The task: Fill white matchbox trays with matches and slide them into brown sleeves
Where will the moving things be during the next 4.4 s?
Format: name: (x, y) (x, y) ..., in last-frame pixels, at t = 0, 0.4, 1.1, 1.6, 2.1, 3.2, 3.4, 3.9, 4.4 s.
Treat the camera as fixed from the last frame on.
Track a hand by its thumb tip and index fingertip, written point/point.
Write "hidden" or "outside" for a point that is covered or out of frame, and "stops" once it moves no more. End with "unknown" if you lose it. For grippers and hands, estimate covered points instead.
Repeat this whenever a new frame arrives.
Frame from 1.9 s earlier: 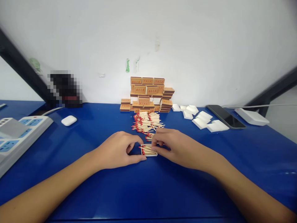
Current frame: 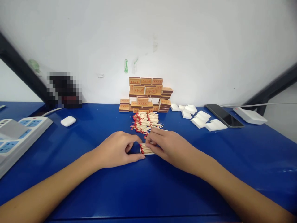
right hand: (148, 145)/(151, 148) (153, 143)/(154, 147) (151, 146)/(156, 149) (150, 147)/(155, 151) (150, 146)/(148, 151) (155, 138)/(151, 142) (164, 134)/(163, 137) (159, 139)/(162, 144) (156, 137)/(156, 139)

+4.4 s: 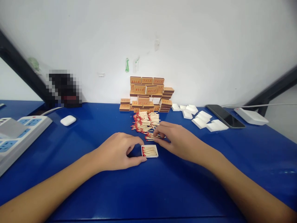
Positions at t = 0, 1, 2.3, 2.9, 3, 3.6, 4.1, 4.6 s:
small bunch of red-tipped matches: (150, 138) (146, 149) hidden hidden hidden hidden hidden hidden
right hand: (157, 137)/(157, 140) (152, 146)/(154, 150) (151, 146)/(152, 149) (153, 146)/(154, 150) (152, 144)/(154, 148) (154, 148)/(153, 153) (154, 149)/(152, 153) (153, 148)/(155, 151)

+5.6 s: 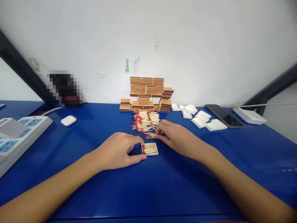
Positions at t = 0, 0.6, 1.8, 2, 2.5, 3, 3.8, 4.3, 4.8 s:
small bunch of red-tipped matches: (151, 136) (148, 146) hidden hidden hidden hidden hidden hidden hidden
right hand: (156, 135)/(159, 137) (153, 145)/(156, 147) (157, 144)/(162, 147) (159, 144)/(163, 148) (155, 141)/(155, 145) (152, 145)/(151, 148) (154, 145)/(147, 149) (154, 148)/(150, 151) (153, 145)/(153, 150)

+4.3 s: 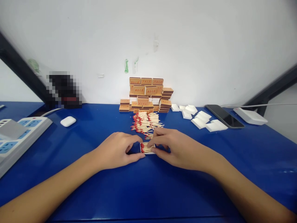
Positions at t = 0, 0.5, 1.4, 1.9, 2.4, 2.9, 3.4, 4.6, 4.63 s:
right hand: (154, 149)/(149, 152) (153, 147)/(153, 151) (152, 147)/(155, 151) (150, 147)/(151, 151) (149, 148)/(150, 152) (152, 145)/(151, 150) (151, 146)/(150, 150) (153, 140)/(154, 144) (154, 139)/(155, 142)

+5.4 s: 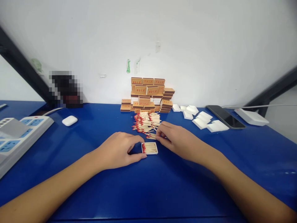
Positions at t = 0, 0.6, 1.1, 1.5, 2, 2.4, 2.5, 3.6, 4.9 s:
small bunch of red-tipped matches: (152, 137) (151, 137) (151, 138) (152, 139) (152, 138) (148, 147) (149, 147) hidden hidden
right hand: (158, 137)/(160, 140) (155, 138)/(157, 140) (156, 139)/(158, 140) (157, 139)/(160, 142) (158, 138)/(161, 141) (152, 147)/(155, 147) (152, 146)/(156, 146) (156, 142)/(158, 145) (155, 144)/(150, 147)

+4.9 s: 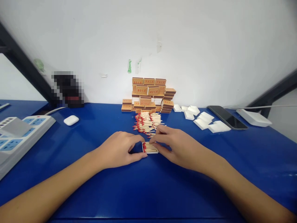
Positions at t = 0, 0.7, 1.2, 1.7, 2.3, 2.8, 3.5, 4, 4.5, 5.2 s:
right hand: (155, 144)/(150, 147) (158, 137)/(155, 140) (157, 137)/(157, 139) (157, 138)/(159, 141) (154, 147)/(154, 150) (158, 135)/(158, 137) (156, 144)/(159, 149) (154, 148)/(154, 152) (158, 139)/(155, 142) (157, 141)/(159, 144)

